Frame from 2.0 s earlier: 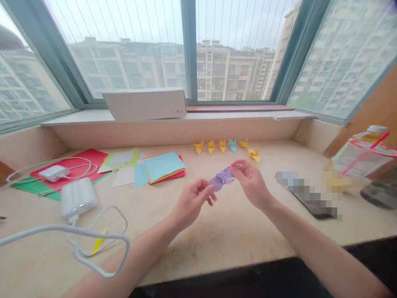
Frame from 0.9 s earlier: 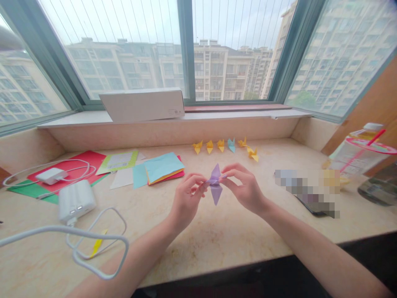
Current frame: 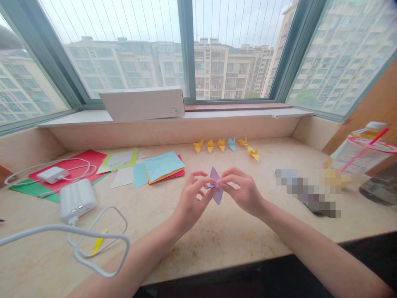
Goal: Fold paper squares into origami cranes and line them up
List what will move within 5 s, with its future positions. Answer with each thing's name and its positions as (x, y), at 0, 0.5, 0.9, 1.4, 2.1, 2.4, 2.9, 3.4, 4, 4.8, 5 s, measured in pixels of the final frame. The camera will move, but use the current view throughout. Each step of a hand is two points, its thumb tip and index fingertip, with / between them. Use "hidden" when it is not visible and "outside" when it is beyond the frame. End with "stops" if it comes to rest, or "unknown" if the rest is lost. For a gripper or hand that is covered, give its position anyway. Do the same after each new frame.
purple origami crane: (216, 185) (213, 186) (216, 186) (219, 180) (223, 178) (219, 178) (219, 181) (225, 182) (215, 173) (215, 185) (214, 186)
left hand: (215, 189)/(217, 185) (213, 186)/(215, 187) (216, 189)/(209, 174) (218, 188)/(217, 195) (219, 190)/(219, 197) (217, 188)/(218, 192) (217, 190)/(220, 193) (220, 195)/(219, 202) (215, 185)/(217, 189) (211, 181)/(217, 183) (212, 182)/(217, 185)
right hand: (219, 185)/(217, 186) (221, 184)/(218, 187) (218, 179)/(216, 183) (223, 171)/(221, 178) (228, 167)/(229, 176) (226, 170)/(224, 175) (220, 179)/(219, 188) (226, 171)/(227, 180) (230, 166)/(226, 166) (222, 180)/(216, 183) (219, 182)/(215, 181)

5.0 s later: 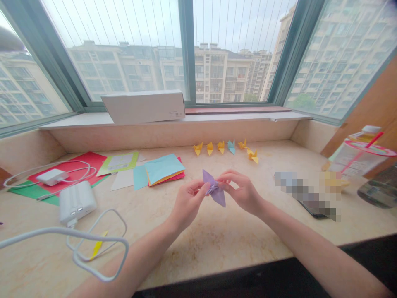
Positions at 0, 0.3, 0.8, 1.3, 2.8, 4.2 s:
purple origami crane: (214, 188) (208, 186) (210, 186) (214, 183) (219, 221) (227, 172)
left hand: (212, 185)/(217, 187) (207, 181)/(210, 182) (207, 180)/(208, 184) (204, 178)/(209, 183) (207, 185)/(206, 190) (207, 188)/(210, 192)
right hand: (219, 184)/(215, 183) (214, 186)/(212, 190) (217, 184)/(216, 194) (222, 183)/(223, 192) (218, 201)/(216, 201) (230, 168)/(230, 166)

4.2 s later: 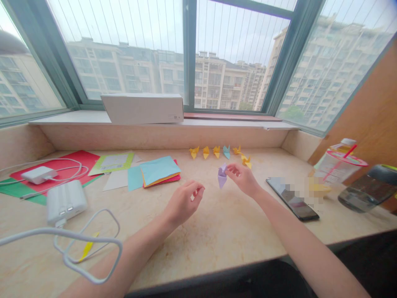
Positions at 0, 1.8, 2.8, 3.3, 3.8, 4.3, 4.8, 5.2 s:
purple origami crane: (222, 176) (234, 162) stops
left hand: (203, 191)/(205, 194) (200, 190)/(201, 197) (200, 191)/(201, 197) (200, 191)/(200, 197) (200, 191)/(201, 198) (200, 191)/(200, 198) (196, 187)/(196, 193) (188, 179)/(188, 183)
right hand: (225, 172)/(225, 170) (235, 156)/(235, 153) (236, 154)/(237, 152) (235, 154)/(236, 152) (235, 154)/(235, 151) (242, 146)/(243, 143) (227, 158)/(223, 159) (207, 184)/(201, 181)

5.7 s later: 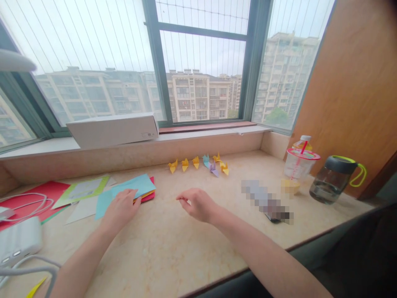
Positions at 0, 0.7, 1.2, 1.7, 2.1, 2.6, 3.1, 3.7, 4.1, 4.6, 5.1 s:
light blue paper square: (131, 188) (131, 188) (129, 189) (129, 188) (166, 194) (167, 208) (169, 197) (173, 194) (177, 200) (173, 201) (172, 204)
left hand: (139, 197)/(137, 192) (136, 196)/(137, 202) (135, 196)/(137, 200) (139, 191)/(141, 197) (168, 210)/(173, 213) (163, 198)/(160, 185) (162, 197)/(165, 201) (162, 196)/(166, 194) (160, 203)/(166, 203) (163, 199)/(163, 192) (171, 208)/(173, 209)
right hand: (181, 202)/(175, 202) (185, 201)/(178, 202) (183, 205)/(177, 206) (182, 205)/(177, 207) (171, 206)/(168, 213) (179, 196)/(177, 199) (185, 192)/(185, 192) (190, 187)/(191, 187) (196, 184)/(193, 188) (187, 193)/(186, 182) (180, 203)/(174, 195)

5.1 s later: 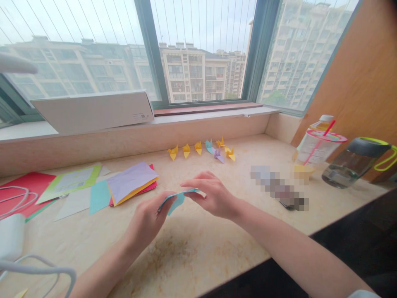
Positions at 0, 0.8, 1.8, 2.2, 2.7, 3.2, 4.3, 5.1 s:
light blue paper square: (179, 197) (182, 198) (181, 201) (183, 205) (189, 207) (184, 195) (180, 188) (184, 197)
left hand: (176, 200)/(178, 201) (179, 197)/(185, 195) (167, 189)/(175, 185) (177, 196)/(178, 190) (186, 206)/(189, 219) (176, 195)/(185, 206) (176, 195)/(178, 207) (176, 197)/(175, 179)
right hand: (187, 194)/(180, 186) (182, 196)/(179, 188) (191, 191)/(185, 195) (187, 192)/(184, 190) (184, 193)/(185, 195) (185, 188)/(189, 190) (184, 188)/(182, 193) (186, 193)/(183, 178)

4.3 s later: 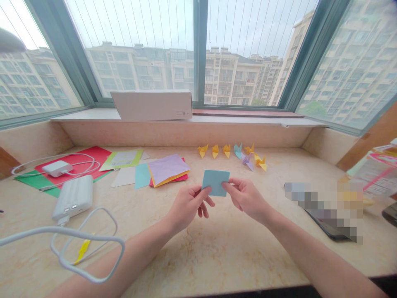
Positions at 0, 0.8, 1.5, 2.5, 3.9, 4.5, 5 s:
light blue paper square: (216, 183) (218, 192) (220, 189) (206, 174) (205, 184) (217, 196) (225, 210)
left hand: (213, 188)/(212, 200) (213, 190)/(210, 173) (217, 199)/(214, 180) (207, 182)/(205, 188) (213, 186)/(212, 189) (221, 198)/(221, 202) (227, 211)/(223, 221)
right hand: (222, 184)/(216, 188) (221, 189)/(217, 175) (224, 184)/(221, 176) (223, 186)/(218, 183) (225, 183)/(228, 192) (224, 187)/(219, 189) (224, 184)/(219, 187)

